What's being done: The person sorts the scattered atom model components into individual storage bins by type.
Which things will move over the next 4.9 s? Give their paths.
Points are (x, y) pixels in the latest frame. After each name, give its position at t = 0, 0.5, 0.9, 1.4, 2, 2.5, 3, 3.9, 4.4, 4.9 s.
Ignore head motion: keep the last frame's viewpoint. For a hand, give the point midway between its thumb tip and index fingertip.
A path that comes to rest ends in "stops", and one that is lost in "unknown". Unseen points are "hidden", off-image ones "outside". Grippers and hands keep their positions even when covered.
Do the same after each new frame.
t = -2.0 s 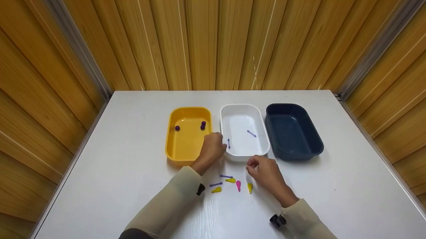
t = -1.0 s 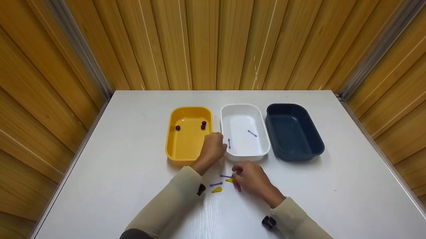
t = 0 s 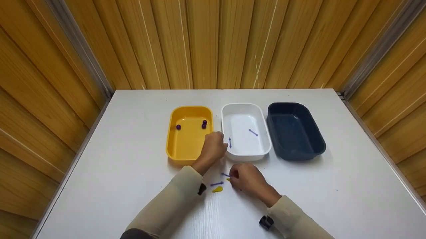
purple bond stick: (227, 175) (227, 176) (229, 178) (231, 175) (231, 176) (231, 176) (231, 169) (243, 154) (249, 149) (252, 147)
right hand: (235, 181) (236, 182) (237, 183) (237, 180) (237, 179) (237, 179) (237, 174) (250, 159) (255, 154) (259, 151)

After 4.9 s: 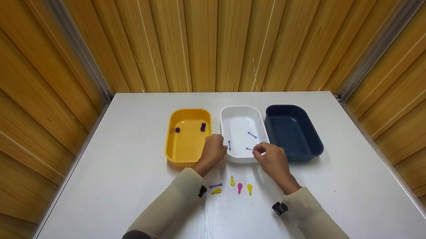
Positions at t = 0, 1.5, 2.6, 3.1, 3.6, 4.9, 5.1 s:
purple bond stick: (251, 149) (232, 123) stops
right hand: (258, 153) (249, 163) (227, 185) (225, 188) (226, 190) (227, 187) (228, 186)

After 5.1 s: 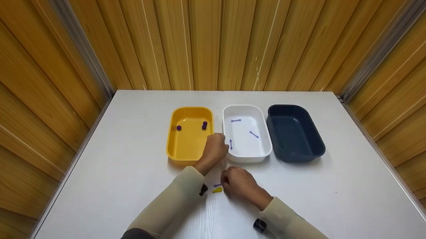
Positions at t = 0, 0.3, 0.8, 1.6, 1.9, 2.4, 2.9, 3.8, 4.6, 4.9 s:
purple bond stick: (219, 185) (219, 185) (221, 183) (233, 168) (237, 163) (242, 158) (248, 152) stops
left hand: (230, 146) (230, 146) (230, 146) (230, 147) (229, 148) (230, 148) (230, 147) (230, 147) (231, 149) (233, 157)
right hand: (229, 185) (229, 186) (231, 185) (242, 173) (245, 169) (250, 162) (255, 157) (259, 155) (277, 153) (285, 152)

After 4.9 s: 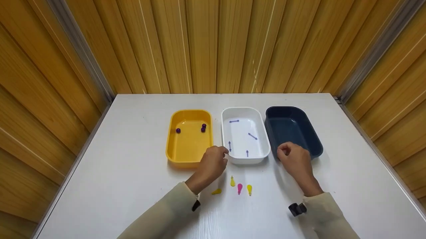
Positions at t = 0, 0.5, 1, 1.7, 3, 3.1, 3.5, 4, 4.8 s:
yellow teardrop orbital piece: (217, 192) (217, 192) (217, 192) (219, 191) (222, 193) (222, 193) (222, 189) (223, 187) (229, 183)
left hand: (232, 159) (228, 174) (220, 184) (217, 186) (220, 193) (220, 192) (221, 189) (223, 188) (229, 184)
right hand: (283, 152) (301, 150) (311, 152) (319, 151) (325, 151) (325, 152) stops

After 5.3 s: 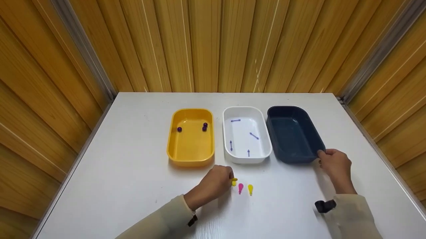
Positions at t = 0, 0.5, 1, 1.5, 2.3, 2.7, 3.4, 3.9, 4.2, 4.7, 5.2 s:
yellow teardrop orbital piece: (234, 180) (240, 176) (247, 170) (253, 166) (261, 158) (267, 155) (274, 153) (281, 153) (283, 151) (284, 149) (288, 153)
left hand: (236, 182) (243, 180) (249, 175) (255, 170) (265, 160) (269, 159) (277, 157) (284, 157) (287, 157) (288, 154) (288, 153)

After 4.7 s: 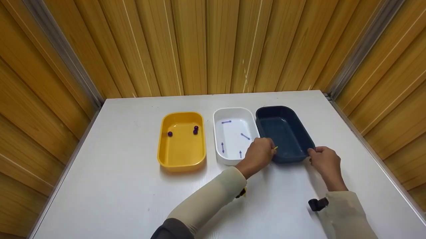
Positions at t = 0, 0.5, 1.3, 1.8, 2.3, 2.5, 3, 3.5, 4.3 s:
left hand: (279, 153) (279, 152) (264, 156) (256, 161) (254, 166) (249, 169) (239, 177) (233, 179) (233, 182)

